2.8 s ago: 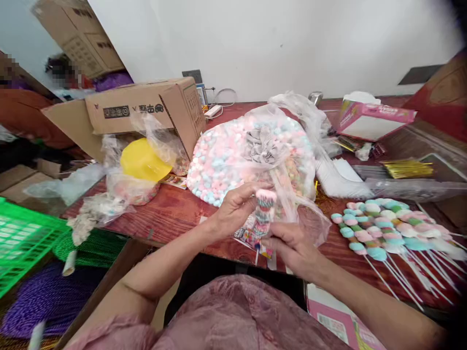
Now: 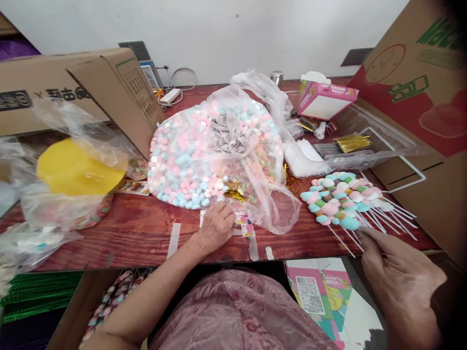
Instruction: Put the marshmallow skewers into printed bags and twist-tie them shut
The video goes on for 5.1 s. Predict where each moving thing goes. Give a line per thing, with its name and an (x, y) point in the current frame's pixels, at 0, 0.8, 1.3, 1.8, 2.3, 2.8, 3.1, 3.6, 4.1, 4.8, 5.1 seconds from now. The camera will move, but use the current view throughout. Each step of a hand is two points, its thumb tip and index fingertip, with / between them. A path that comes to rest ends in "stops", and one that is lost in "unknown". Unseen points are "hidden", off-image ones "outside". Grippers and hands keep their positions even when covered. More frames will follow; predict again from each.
marshmallow skewer with blue ends: (337, 212) (322, 228) (321, 230) (325, 232) (324, 234) (324, 233) (323, 233) (324, 234) (318, 239) (274, 238) (270, 242)
printed clear bag: (237, 223) (237, 223) (237, 223) (237, 223) (237, 223) (233, 225) (233, 223) (233, 226) (232, 232) stops
left hand: (230, 219)/(231, 225) (231, 226)/(234, 228) (229, 228)/(232, 237) (223, 235)/(229, 242) (222, 235)/(226, 241) (229, 233)/(225, 236) (228, 232)/(229, 236) (228, 233)/(225, 235) (225, 238)/(225, 240) stops
right hand: (364, 236)/(361, 228) (347, 229)/(339, 235) (349, 235)/(342, 239) (358, 236)/(345, 240) (357, 237)/(345, 242) (357, 237)/(347, 242) (360, 238)/(348, 243) (361, 238)/(348, 244) (357, 250)/(351, 248) (298, 251)/(295, 252) (295, 253)/(291, 255)

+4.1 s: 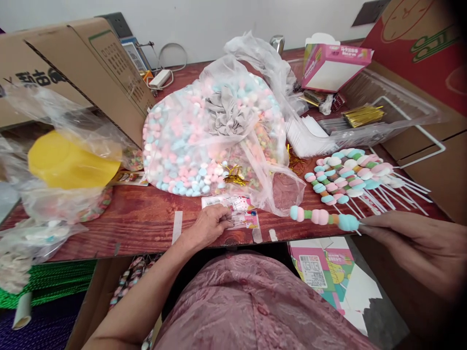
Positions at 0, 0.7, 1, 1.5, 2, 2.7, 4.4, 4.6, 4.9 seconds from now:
marshmallow skewer with blue ends: (325, 218) (278, 218) (275, 222) (289, 222) (284, 223) (275, 234) (241, 225) (238, 228) (238, 230)
printed clear bag: (235, 217) (235, 218) (234, 218) (237, 218) (238, 219) (237, 227) (236, 224) (236, 228) (237, 231)
left hand: (228, 223)/(228, 224) (230, 222)/(229, 226) (230, 223)/(227, 226) (234, 224)/(230, 229) (235, 223)/(232, 227) (235, 231)/(236, 234) (242, 232)/(238, 224) (252, 240)/(247, 230) (258, 245)/(255, 234)
right hand: (366, 227)/(360, 225) (303, 231)/(300, 233) (300, 234)/(296, 236) (317, 236)/(312, 233) (313, 234)/(309, 232) (304, 236)/(299, 240) (275, 219)/(272, 229) (265, 222)/(262, 229) (248, 229)/(253, 228)

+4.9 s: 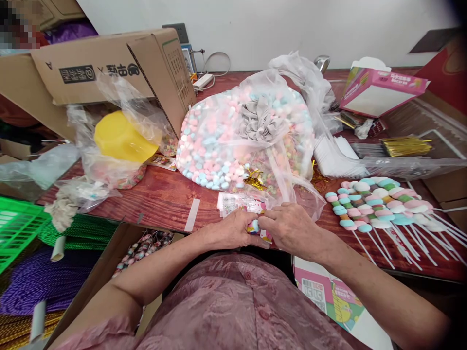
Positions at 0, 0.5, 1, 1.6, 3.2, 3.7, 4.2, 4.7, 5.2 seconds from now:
marshmallow skewer with blue ends: (250, 227) (247, 226) (239, 228) (242, 217) (241, 218) (228, 235) (229, 239) (231, 243) (249, 236)
printed clear bag: (249, 227) (248, 226) (239, 228) (242, 217) (241, 218) (227, 236) (228, 240) (229, 245) (249, 236)
left hand: (267, 246)/(265, 235) (273, 231)/(261, 228) (262, 215)/(257, 220) (251, 195)/(245, 203) (249, 211)/(252, 221) (249, 221)/(245, 226) (246, 223)/(246, 231) (260, 240)/(250, 246) (263, 240)/(258, 247)
right hand: (260, 229)/(264, 229) (281, 207)/(275, 215) (280, 208)/(271, 211) (261, 205)/(254, 195) (251, 206)/(245, 205) (256, 224)/(240, 219) (254, 215)/(253, 220) (260, 233)/(258, 234) (264, 234)/(262, 241)

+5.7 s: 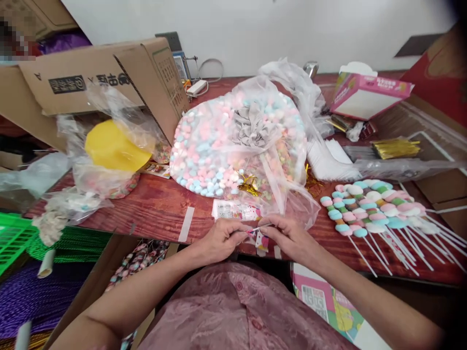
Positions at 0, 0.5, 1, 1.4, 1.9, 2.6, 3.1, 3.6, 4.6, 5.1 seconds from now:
marshmallow skewer with blue ends: (239, 238) (232, 235) (222, 220) (232, 222) (248, 238) (247, 248) (252, 236) (254, 235) (231, 268) (232, 266)
printed clear bag: (239, 238) (232, 237) (222, 222) (231, 224) (247, 239) (247, 249) (252, 236) (254, 235) (231, 268) (232, 266)
gold twist tie: hidden hidden (260, 178) (256, 193) (268, 220) (256, 219) (257, 218) (264, 219) hidden hidden
left hand: (248, 233)/(247, 242) (244, 213)/(243, 218) (228, 198)/(231, 202) (244, 200)/(245, 202) (268, 220)/(263, 221) (265, 228)/(260, 233) (264, 228)/(261, 236) (270, 231)/(262, 241) (259, 292)/(248, 280) (259, 289)/(251, 279)
right hand: (261, 226)/(261, 233) (259, 178)/(258, 179) (265, 169)/(265, 171) (265, 199)/(261, 196) (276, 221)/(274, 226) (264, 228)/(258, 220) (266, 232)/(268, 227) (265, 235)/(266, 235) (268, 281)/(259, 280) (269, 286)/(258, 282)

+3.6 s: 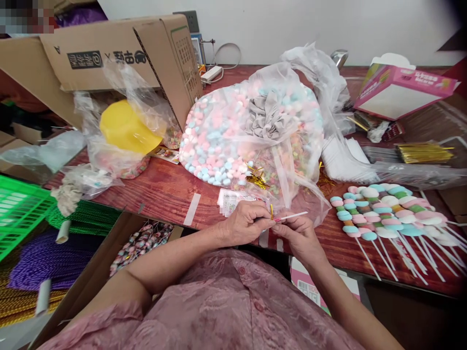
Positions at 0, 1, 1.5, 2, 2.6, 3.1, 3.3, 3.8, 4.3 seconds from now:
marshmallow skewer with blue ends: (260, 226) (234, 253) (236, 252) (254, 237) (294, 213) (270, 211) (268, 214) (208, 237) hidden
printed clear bag: (260, 226) (234, 253) (236, 252) (254, 237) (294, 213) (270, 211) (268, 214) (208, 237) hidden
gold twist tie: (271, 211) hidden hidden (268, 253) (273, 224) (275, 203) (274, 206) (219, 243) hidden
left hand: (276, 223)/(267, 232) (261, 279)/(252, 266) (262, 276)/(254, 266) (252, 242)/(251, 238) (271, 202)/(286, 197) (277, 223)/(283, 210) (271, 220)/(274, 220) (200, 234)/(213, 231) (232, 232)/(237, 228)
right hand: (271, 227)/(271, 227) (271, 270)/(261, 268) (271, 275)/(259, 270) (282, 256)/(270, 260) (277, 215)/(279, 228) (282, 203)/(280, 212) (276, 205)/(277, 215) (226, 242)/(225, 241) (253, 245)/(247, 248)

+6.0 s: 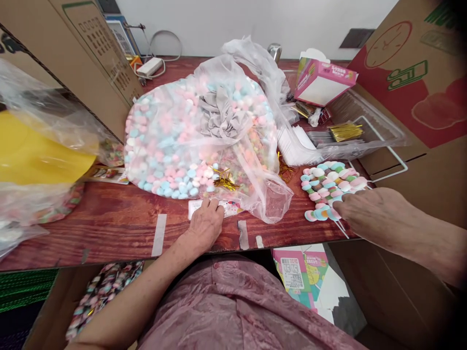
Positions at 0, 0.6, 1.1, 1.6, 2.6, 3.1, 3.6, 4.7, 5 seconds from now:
marshmallow skewer with pink base: (323, 214) (322, 214) (310, 217) (294, 221) (255, 228) (259, 219) (256, 223) (250, 219) (246, 220)
left hand: (215, 214)/(220, 217) (219, 215)/(220, 219) (218, 213)/(215, 220) (218, 215)/(216, 217) (219, 215)/(213, 220) (220, 217)/(216, 220) (219, 215)/(214, 221) (218, 218)/(218, 224) (223, 223)/(221, 226)
right hand: (352, 209)/(348, 217) (340, 202)/(342, 211) unknown

